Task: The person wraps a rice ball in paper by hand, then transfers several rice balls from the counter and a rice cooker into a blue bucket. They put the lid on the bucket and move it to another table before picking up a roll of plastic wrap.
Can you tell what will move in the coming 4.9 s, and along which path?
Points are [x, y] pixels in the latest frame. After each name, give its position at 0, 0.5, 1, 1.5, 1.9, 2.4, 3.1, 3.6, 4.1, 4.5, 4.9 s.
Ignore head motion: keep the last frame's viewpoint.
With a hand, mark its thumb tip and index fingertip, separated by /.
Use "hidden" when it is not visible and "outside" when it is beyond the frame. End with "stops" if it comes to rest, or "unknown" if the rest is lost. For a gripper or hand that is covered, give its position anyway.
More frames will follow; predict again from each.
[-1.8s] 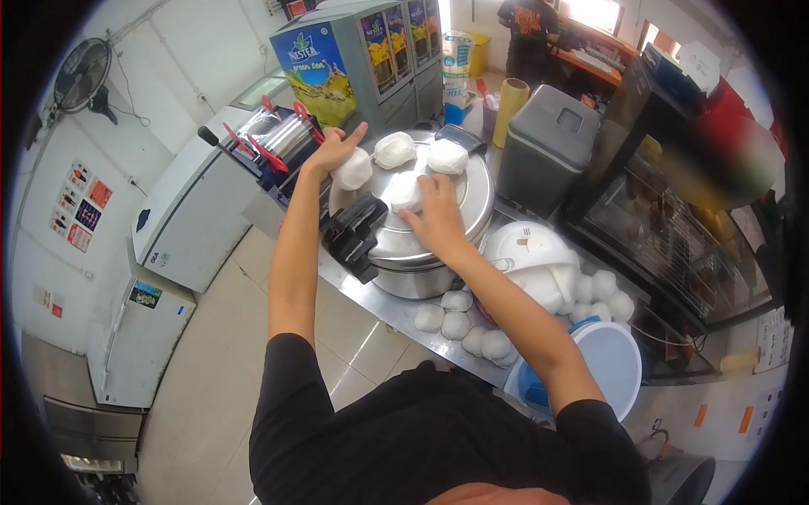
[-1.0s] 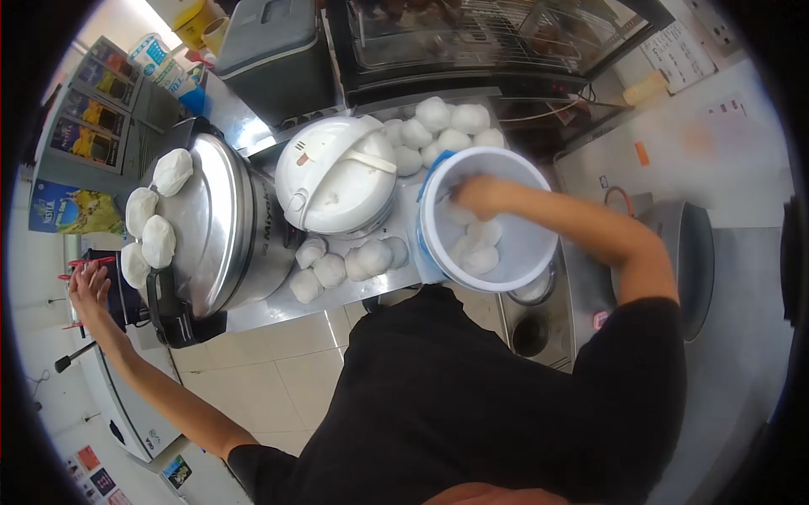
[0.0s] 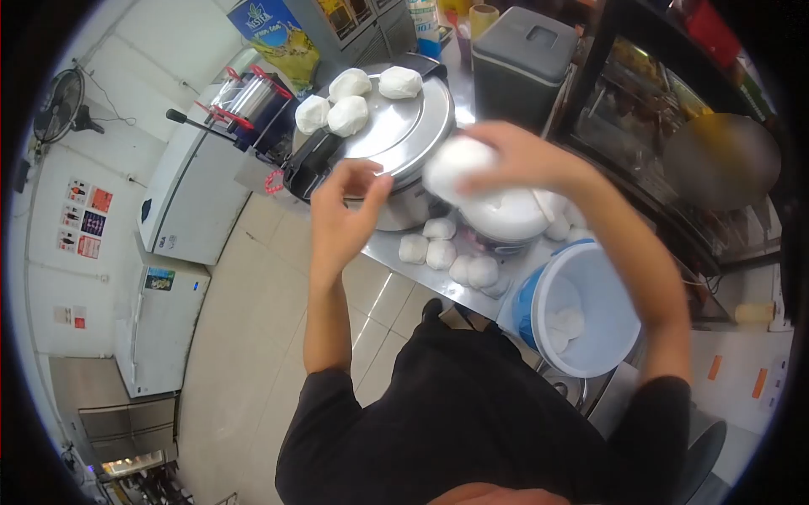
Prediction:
paper-wrapped rice ball: [458, 168] [384, 126] [376, 130] stops
paper-wrapped rice ball: hidden hidden [543, 333] [595, 272] [434, 128] [402, 111] stops
paper-wrapped rice ball: hidden hidden hidden hidden hidden hidden hidden [560, 326] [453, 149] [364, 93] [365, 94]
left hand: [389, 181]/[381, 171] [398, 149]/[396, 119] [431, 174]/[420, 149] [476, 235]/[478, 227] [412, 174]/[399, 154] [400, 139]/[382, 115] [573, 275]/[578, 265] [529, 268]/[530, 259] [408, 190]/[407, 180] [359, 126]/[327, 102] [366, 126]/[345, 104]
right hand: [462, 194]/[458, 157] [529, 227]/[532, 231] [555, 354]/[542, 323] [614, 280]/[580, 238] [416, 115]/[433, 113] [406, 104]/[405, 100] [570, 339]/[556, 313] [583, 338]/[572, 323] [456, 166]/[440, 120] [352, 96]/[359, 71] [446, 126]/[451, 124]

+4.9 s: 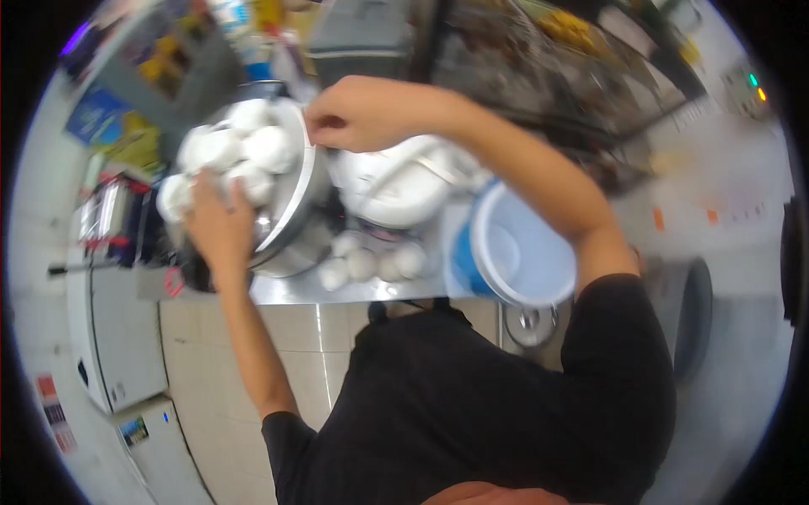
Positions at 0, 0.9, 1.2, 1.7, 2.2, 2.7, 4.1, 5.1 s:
paper-wrapped rice ball: hidden [508, 250] [385, 204] [215, 223] [222, 225] stops
paper-wrapped rice ball: [408, 260] [408, 260] [408, 260] [408, 260] [408, 260] [412, 256] hidden [502, 225]
paper-wrapped rice ball: [348, 244] [348, 244] [348, 244] [348, 244] [348, 244] [348, 244] [351, 240] [525, 242]
left hand: [235, 183]/[204, 171] [382, 242]/[373, 227] [295, 249]/[287, 237] [251, 253]/[212, 240] [336, 276]/[330, 267] [353, 266]/[346, 240] [350, 257]/[359, 236] [444, 277]/[450, 269]
right hand: [321, 145]/[324, 140] [522, 264]/[493, 244] [386, 249]/[369, 193] [216, 238]/[192, 206] [427, 261]/[416, 238] [402, 280]/[392, 254] [513, 229]/[504, 221] [514, 229]/[518, 229]

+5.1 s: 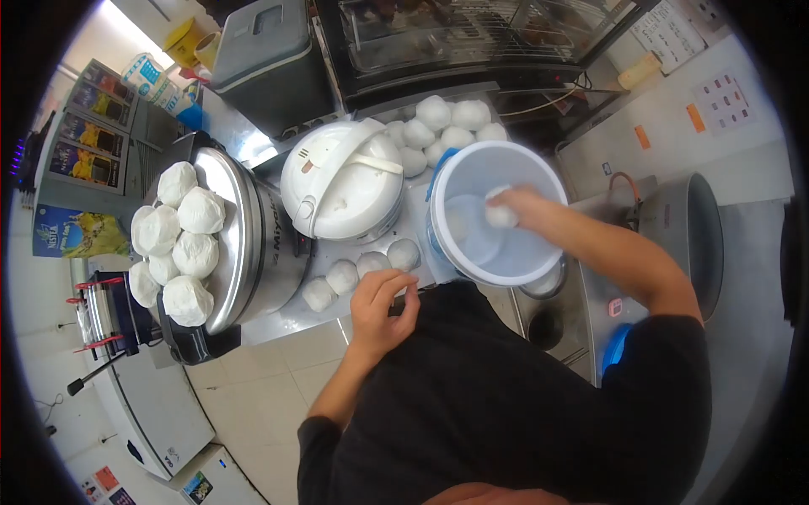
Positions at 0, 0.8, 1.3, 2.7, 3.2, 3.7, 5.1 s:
paper-wrapped rice ball: [403, 255] [403, 255] [403, 255] [477, 221] [475, 223] hidden hidden
paper-wrapped rice ball: [373, 265] [373, 265] [373, 265] [378, 268] [379, 271] [472, 226] [468, 235]
left hand: [410, 286]/[411, 279] [376, 295]/[368, 288] [361, 282]/[381, 290] [371, 261]/[379, 272] [375, 265]/[374, 270] [495, 259]/[454, 224] [334, 307]/[302, 276]
right hand: [485, 198]/[490, 195] [488, 193]/[483, 196] [405, 266]/[399, 256] [496, 234]/[485, 223] [488, 237]/[486, 234] [494, 243]/[456, 217] [409, 307]/[400, 297]

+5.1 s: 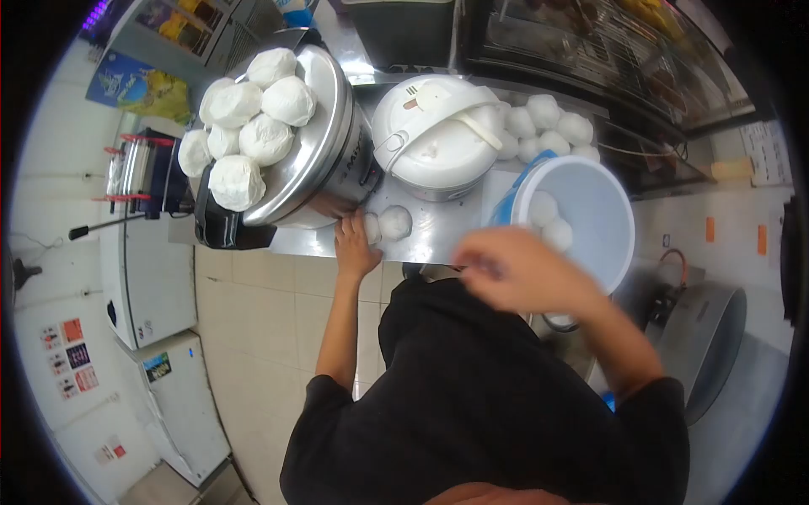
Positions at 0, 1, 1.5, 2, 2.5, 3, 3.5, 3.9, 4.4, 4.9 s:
paper-wrapped rice ball: [394, 223] [561, 235] [542, 218] hidden hidden hidden hidden hidden hidden hidden
paper-wrapped rice ball: [368, 229] [379, 236] [534, 219] [554, 212] [532, 204] [531, 203] [531, 203] [531, 203] hidden hidden
paper-wrapped rice ball: hidden hidden hidden [663, 203] [601, 193] [584, 155] [684, 214] [574, 220] [566, 213] [559, 207]
paper-wrapped rice ball: [574, 129] [574, 129] [574, 129] [574, 129] [574, 129] [572, 116] [558, 132] [582, 133] [575, 206] [501, 246]
left hand: [375, 248]/[357, 206] [395, 245]/[373, 221] [531, 250]/[562, 199] [548, 221]/[575, 209] [535, 221]/[549, 201] [607, 140]/[614, 124] [568, 144]/[591, 135] [590, 143]/[609, 121] [578, 223]/[604, 191] [516, 251]/[536, 253]
right hand: [473, 277]/[466, 265] [566, 265]/[556, 216] [551, 250]/[534, 221] [656, 267]/[659, 243] [597, 187]/[610, 166] [573, 165]/[585, 139] [695, 215]/[680, 194] [575, 196]/[573, 206] [578, 206]/[564, 207] [672, 205]/[672, 190]

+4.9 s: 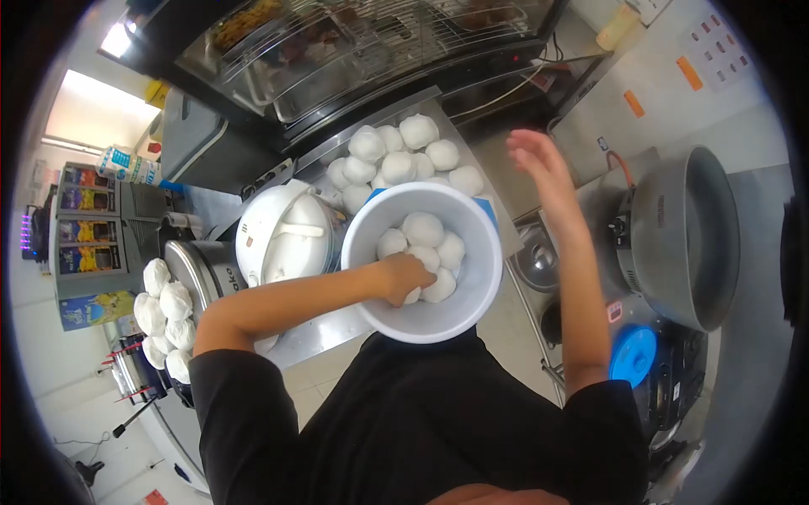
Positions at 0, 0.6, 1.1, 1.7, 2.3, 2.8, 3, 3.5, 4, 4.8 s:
paper-wrapped rice ball: [465, 181] [458, 183] [484, 143] [426, 274] [429, 264] hidden hidden hidden hidden hidden
paper-wrapped rice ball: hidden hidden hidden hidden hidden hidden hidden [507, 222] [443, 264] [441, 242]
left hand: [397, 301]/[421, 288] [413, 290]/[416, 279] [407, 304]/[421, 289] [392, 285]/[401, 270] [391, 289]/[394, 271] [424, 247]/[417, 233] [428, 249]/[423, 233] [425, 259]/[419, 230] [349, 331]/[343, 299] [386, 273]/[376, 247]
right hand: [515, 155]/[510, 135] [453, 194]/[458, 160] [472, 158]/[482, 133] [412, 299]/[422, 252] [428, 302]/[424, 266] [483, 220]/[464, 192] [481, 223]/[461, 207] [495, 259]/[475, 199] [451, 286]/[433, 242] [410, 194]/[404, 192]

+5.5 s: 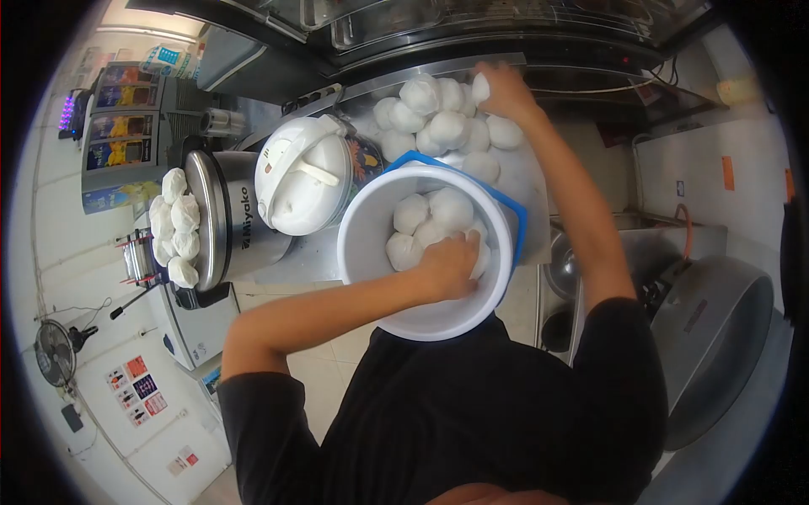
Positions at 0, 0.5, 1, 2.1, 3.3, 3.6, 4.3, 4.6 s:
paper-wrapped rice ball: [484, 88] [558, 125] [583, 156] [414, 261] [431, 245] stops
paper-wrapped rice ball: [421, 95] [421, 95] [421, 95] [421, 95] [411, 87] [422, 189] [427, 206] [427, 206]
paper-wrapped rice ball: [408, 116] [408, 116] [408, 116] [408, 116] [391, 116] [411, 107] [339, 150] [392, 283]
left hand: [476, 285]/[467, 247] [461, 263]/[473, 235] [470, 278]/[487, 249] [351, 295]/[351, 275] [415, 133]/[395, 97] [425, 129]/[412, 95] [352, 177]/[340, 112] [384, 311]/[409, 262]
right hand: [485, 106]/[476, 70] [549, 143]/[556, 105] [570, 168]/[582, 131] [430, 279]/[392, 254] [410, 101]/[400, 78] [428, 228]/[392, 158] [427, 255]/[414, 232] [548, 135]/[540, 102]

